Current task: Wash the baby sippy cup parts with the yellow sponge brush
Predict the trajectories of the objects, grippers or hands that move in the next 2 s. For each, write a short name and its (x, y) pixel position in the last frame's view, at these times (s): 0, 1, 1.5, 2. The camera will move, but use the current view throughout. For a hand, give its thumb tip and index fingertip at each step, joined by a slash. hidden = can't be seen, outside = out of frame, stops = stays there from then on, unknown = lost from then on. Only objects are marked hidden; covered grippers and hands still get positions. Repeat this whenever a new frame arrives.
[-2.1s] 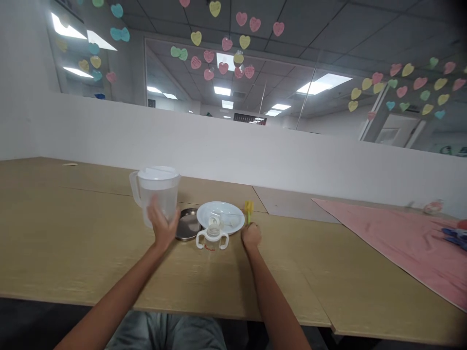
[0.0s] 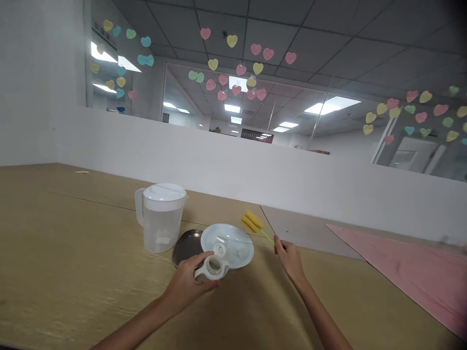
yellow sponge brush with green handle: (258, 228) (258, 228) (268, 228) (270, 227)
clear sippy cup with white handles: (211, 268) (225, 287) stops
clear plastic pitcher with white lid: (163, 218) (163, 218) (163, 218) (186, 221)
left hand: (217, 281)/(215, 255) (230, 234)/(230, 239) unknown
right hand: (275, 235)/(277, 254) (271, 242)/(266, 256) (279, 244)/(273, 257) (280, 246)/(274, 257)

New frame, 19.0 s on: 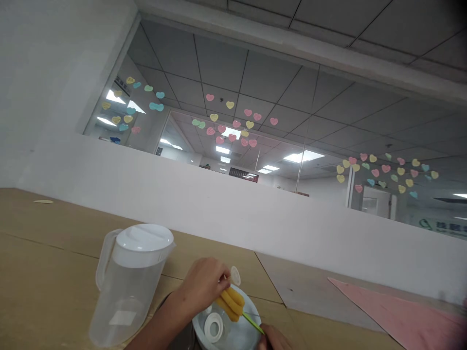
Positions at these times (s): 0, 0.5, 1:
clear sippy spout with weighted straw: (233, 276) (230, 274) (227, 290)
left hand: (227, 281)/(227, 290) (228, 277)/(223, 288) (219, 293)/(220, 302)

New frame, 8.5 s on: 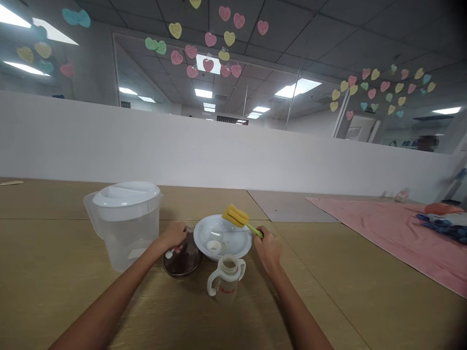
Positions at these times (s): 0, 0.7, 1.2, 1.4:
clear sippy spout with weighted straw: (176, 247) (183, 258) hidden hidden
left hand: (185, 235)/(184, 245) (201, 222)/(201, 223) (216, 235)/(219, 234) (218, 235)/(219, 235)

